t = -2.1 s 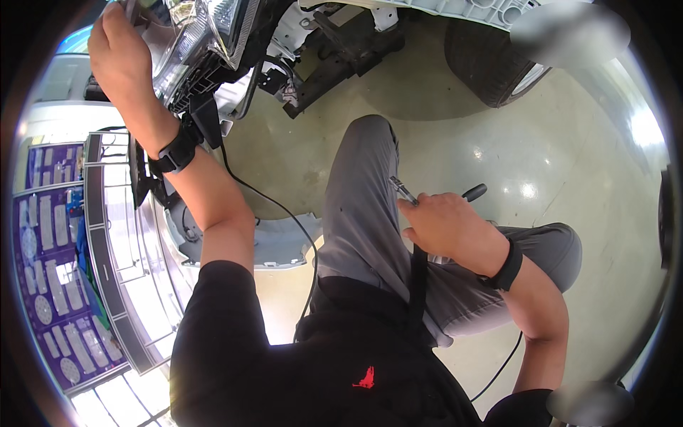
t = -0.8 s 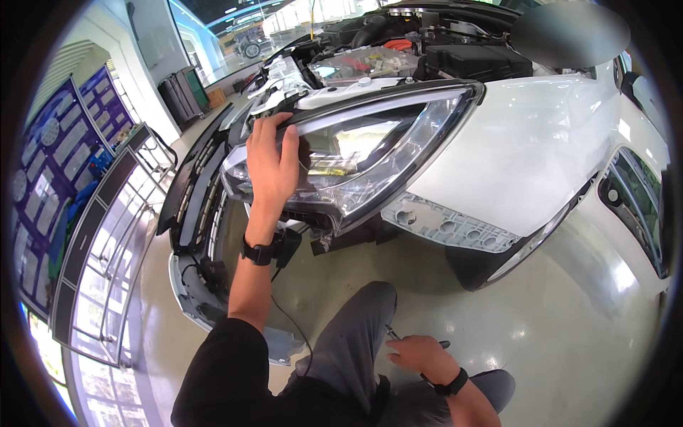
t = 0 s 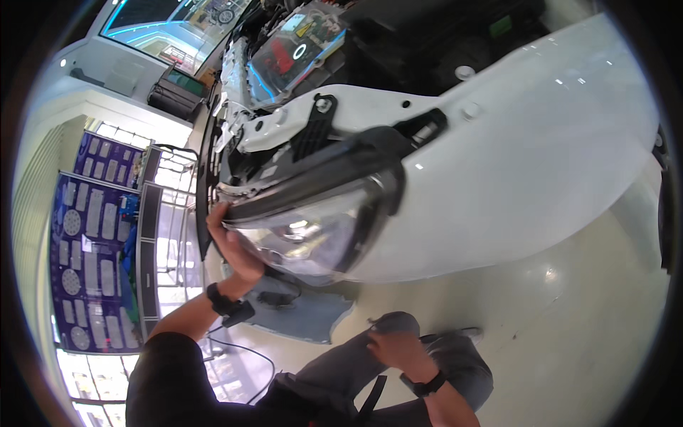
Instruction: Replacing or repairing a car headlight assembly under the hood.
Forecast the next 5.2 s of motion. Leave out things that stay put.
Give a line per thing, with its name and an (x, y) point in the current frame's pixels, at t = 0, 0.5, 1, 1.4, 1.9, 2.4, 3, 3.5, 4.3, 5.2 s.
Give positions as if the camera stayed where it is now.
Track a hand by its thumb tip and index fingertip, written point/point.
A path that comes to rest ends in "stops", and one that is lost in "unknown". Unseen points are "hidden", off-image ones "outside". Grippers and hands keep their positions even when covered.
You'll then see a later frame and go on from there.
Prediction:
ratchet wrench with black handle: (393, 335) (400, 389) outside outside (253, 255) (274, 149) (309, 122) (403, 128) (372, 135) (368, 172)
left hand: (231, 232)/(224, 201) (262, 252)/(247, 217) (299, 256)/(283, 217) (301, 253)/(287, 213) (287, 254)/(273, 209) (264, 212)/(278, 208) (254, 217)/(264, 213) (253, 219)/(263, 215) (278, 208)/(287, 208) (383, 144)/(386, 135)
right hand: (372, 345)/(378, 339) (404, 375)/(418, 366) outside outside (255, 280)/(259, 170) (263, 153)/(281, 138) (296, 131)/(314, 115) (390, 131)/(409, 120) (371, 131)/(378, 116) (359, 103)/(360, 115)

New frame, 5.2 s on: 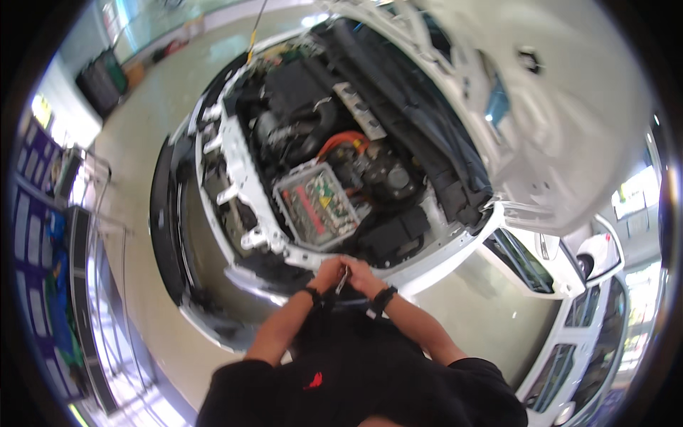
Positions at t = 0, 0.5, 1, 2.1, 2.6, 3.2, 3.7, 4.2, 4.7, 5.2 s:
ratchet wrench with black handle: (343, 280) (338, 281) (369, 266) (360, 253) (370, 258) (365, 265) (371, 270) (368, 259) (369, 278) (370, 272)
left hand: (345, 268)/(346, 263) (340, 271)/(341, 269) (346, 269)/(346, 265) (354, 252)/(354, 251) (362, 258)/(362, 258) (359, 253)/(358, 252) (359, 257)/(356, 259) (350, 255)/(348, 264) (354, 258)/(351, 266) (356, 258)/(351, 261)
right hand: (344, 255)/(342, 259) (339, 262)/(338, 267) (351, 269)/(358, 261) (357, 261)/(361, 255) (366, 263)/(368, 259) (362, 270)/(367, 265) (377, 277)/(378, 267) (381, 262)/(383, 253) (382, 284)/(378, 274) (384, 278)/(383, 266)

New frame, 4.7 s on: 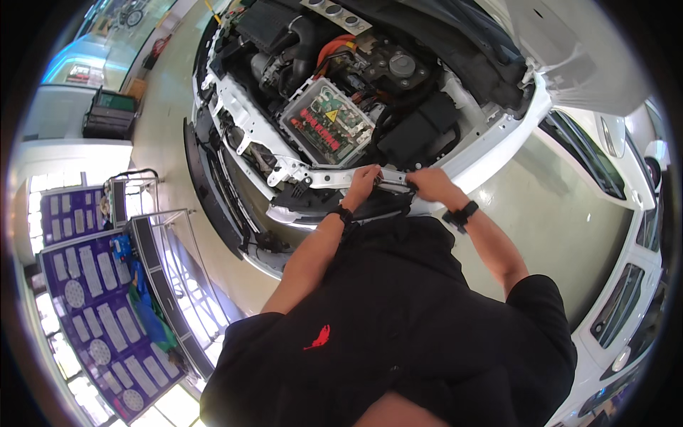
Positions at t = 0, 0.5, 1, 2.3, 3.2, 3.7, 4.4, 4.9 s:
ratchet wrench with black handle: (403, 185) (403, 178) (400, 161) (398, 165) (397, 191) (404, 166) (401, 171) (404, 183)
right hand: (419, 190)/(413, 179) (422, 182)/(418, 168) (425, 149)/(417, 143) (425, 159)/(423, 151) (407, 210)/(412, 195) (418, 171)/(417, 158) (420, 172)/(423, 162) (419, 193)/(421, 182)

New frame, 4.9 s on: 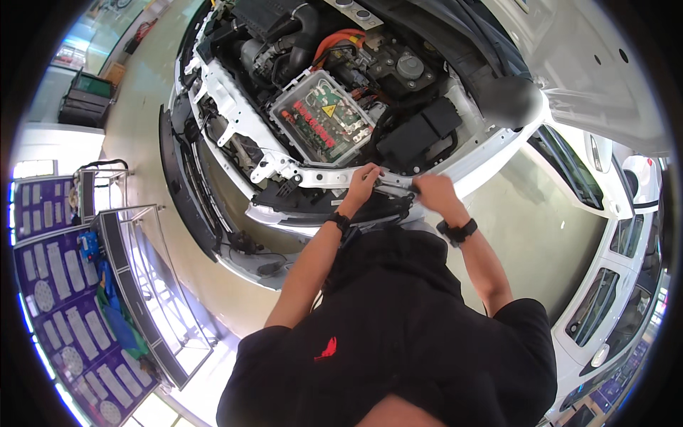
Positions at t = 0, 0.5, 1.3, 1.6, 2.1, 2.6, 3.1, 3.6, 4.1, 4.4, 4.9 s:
ratchet wrench with black handle: (401, 187) (395, 199) (398, 168) (397, 189) (404, 177) (398, 164) (397, 164) (395, 169) (393, 182) (393, 169) (392, 165)
right hand: (417, 197)/(419, 186) (407, 218)/(412, 206) (413, 182)/(414, 171) (412, 198)/(416, 185) (416, 174)/(419, 162) (410, 161)/(413, 150) (407, 165)/(408, 157) (399, 182)/(400, 175) (395, 190)/(396, 182) (392, 175)/(392, 168) (393, 167)/(392, 158)

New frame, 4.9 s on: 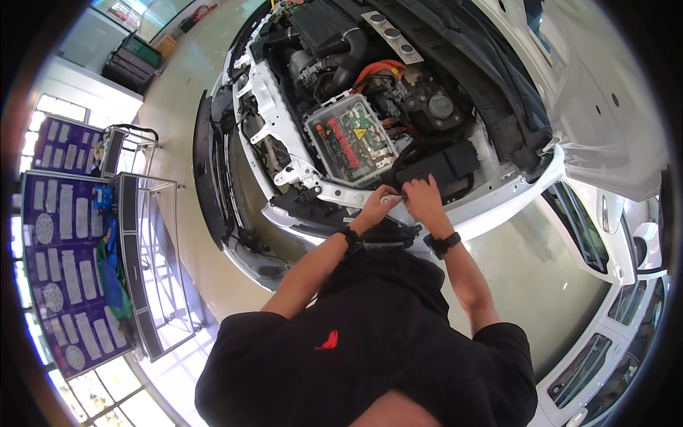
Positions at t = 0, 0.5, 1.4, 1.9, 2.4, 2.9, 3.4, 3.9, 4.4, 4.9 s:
ratchet wrench with black handle: (408, 195) (408, 191) (402, 210) (399, 214) (400, 208) (403, 213) (407, 211) (409, 203) (416, 206) (412, 214)
right hand: (409, 197)/(409, 188) (414, 191)/(414, 182) (403, 216)/(406, 209) (405, 226)/(406, 218) (402, 219)/(403, 210) (408, 222)/(408, 213) (411, 215)/(414, 208) (417, 213)/(419, 205) (427, 216)/(428, 204) (423, 225)/(429, 215)

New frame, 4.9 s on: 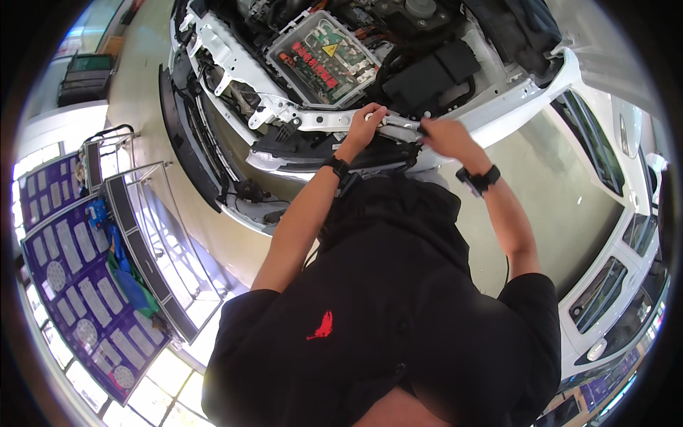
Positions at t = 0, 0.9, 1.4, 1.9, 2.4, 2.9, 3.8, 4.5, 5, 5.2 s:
ratchet wrench with black handle: (410, 127) (403, 143) (412, 113) (409, 137) (411, 135) (412, 130) (401, 111) (405, 124) stops
left hand: (387, 109)/(389, 113) (387, 115)/(388, 120) (384, 102)/(390, 112) (387, 113)/(388, 126) (386, 107)/(389, 119) (387, 100)/(392, 113) (374, 101)/(383, 106) (387, 100)/(390, 104) stops
right hand: (424, 137)/(430, 125) (413, 165)/(426, 156) (414, 118)/(424, 114) (402, 144)/(415, 151) (402, 141)/(418, 148) (402, 137)/(416, 145) (418, 114)/(419, 112) (408, 132)/(420, 137) (396, 121)/(409, 130) (395, 123)/(413, 133)

